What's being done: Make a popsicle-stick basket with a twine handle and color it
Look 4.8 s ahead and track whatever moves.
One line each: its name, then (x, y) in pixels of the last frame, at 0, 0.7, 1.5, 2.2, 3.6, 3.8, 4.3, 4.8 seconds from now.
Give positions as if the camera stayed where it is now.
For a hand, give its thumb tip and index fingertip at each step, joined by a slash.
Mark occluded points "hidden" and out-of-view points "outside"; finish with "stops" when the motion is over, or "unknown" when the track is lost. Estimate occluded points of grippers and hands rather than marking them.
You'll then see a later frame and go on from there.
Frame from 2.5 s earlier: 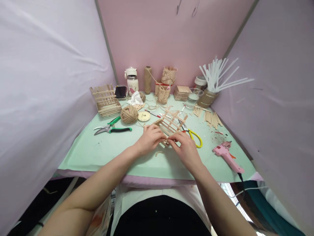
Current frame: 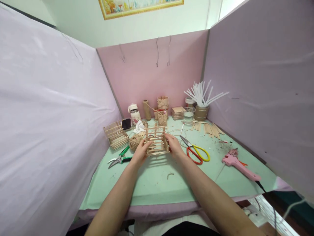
popsicle-stick basket: (157, 142) (158, 143) (154, 141) (147, 135) (118, 105) (136, 107) (142, 110) (146, 112)
left hand: (153, 140)/(152, 138) (154, 141)/(152, 139) (151, 139)/(149, 138) (143, 140)/(136, 130) (111, 107)/(118, 106) (129, 108)/(136, 108) (137, 111)/(142, 112) (140, 114)/(146, 113)

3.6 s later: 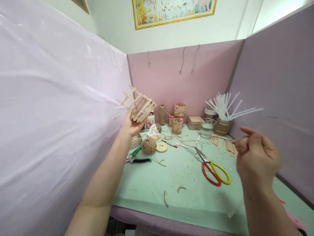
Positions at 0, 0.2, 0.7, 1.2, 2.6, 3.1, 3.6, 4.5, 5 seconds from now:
popsicle-stick basket: (140, 106) (156, 110) (161, 114) (165, 117) (184, 158) (186, 161) (184, 159) (180, 149) (179, 151)
left hand: (133, 107)/(140, 107) (150, 110)/(156, 111) (156, 114)/(161, 115) (159, 118)/(166, 118) (177, 164)/(176, 151) (178, 153)/(178, 153) (175, 150)/(177, 153) (170, 156)/(174, 147) (169, 159)/(173, 147)
right hand: (244, 128)/(232, 124) (192, 118)/(193, 111) (176, 140)/(173, 138) (169, 135)/(168, 134) (191, 150)/(187, 148) (192, 153)/(187, 153) (193, 150)/(186, 155) (188, 162)/(189, 148) (189, 163)/(190, 148)

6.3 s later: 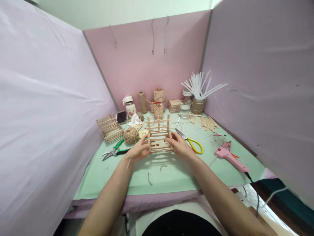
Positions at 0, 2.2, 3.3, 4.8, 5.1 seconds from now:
popsicle-stick basket: (159, 138) (138, 141) (159, 134) (163, 140) (162, 141)
left hand: (151, 143)/(153, 133) (137, 135)/(151, 134) (152, 130)/(159, 132) (159, 140)/(157, 136) (156, 138)/(161, 139)
right hand: (166, 138)/(165, 132) (143, 161)/(146, 135) (161, 139)/(159, 140) (178, 118)/(182, 118) (177, 117)/(179, 118)

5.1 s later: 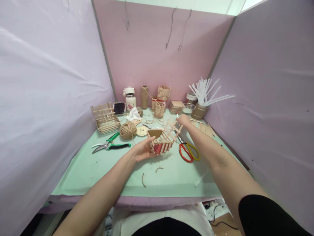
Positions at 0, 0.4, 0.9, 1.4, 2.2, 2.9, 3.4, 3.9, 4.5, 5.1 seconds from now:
white and red marker pen: (177, 117) (198, 113) (187, 136) (179, 149) (204, 141) (195, 146) (189, 142) (181, 147) (179, 145) (178, 147)
left hand: (156, 137)/(160, 140) (157, 138)/(153, 133) (151, 136)/(153, 138) (169, 161)/(167, 166) (140, 138)/(142, 134) (154, 153)/(154, 145) (161, 150)/(161, 137) (160, 153)/(161, 140) stops
right hand: (178, 119)/(179, 120) (190, 114)/(192, 115) (180, 136)/(180, 138) (168, 153)/(167, 156) (193, 137)/(191, 135) (193, 138)/(191, 133) (177, 139)/(173, 137) (171, 143)/(172, 143) (170, 141)/(171, 141) (169, 143)/(169, 144)

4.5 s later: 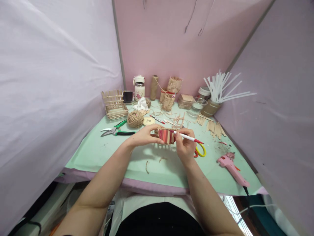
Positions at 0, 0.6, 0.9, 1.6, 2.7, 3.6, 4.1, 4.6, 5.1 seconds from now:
right hand: (177, 133)/(178, 133) (176, 135)/(176, 135) (175, 136)/(175, 138) (175, 138)/(175, 141) (176, 135)/(177, 136) stops

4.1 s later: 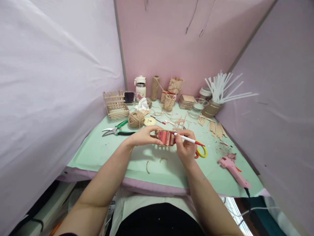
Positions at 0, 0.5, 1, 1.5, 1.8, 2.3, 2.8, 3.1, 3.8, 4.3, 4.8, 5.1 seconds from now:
right hand: (178, 135)/(178, 136) (178, 135)/(178, 136) (178, 135)/(178, 136) (178, 136)/(178, 137) (178, 135)/(178, 137) (177, 136)/(177, 138) (177, 137)/(177, 140) (176, 138)/(177, 141) (175, 139)/(177, 143) (175, 141)/(177, 144) (176, 135)/(178, 136) (177, 136)/(177, 137)

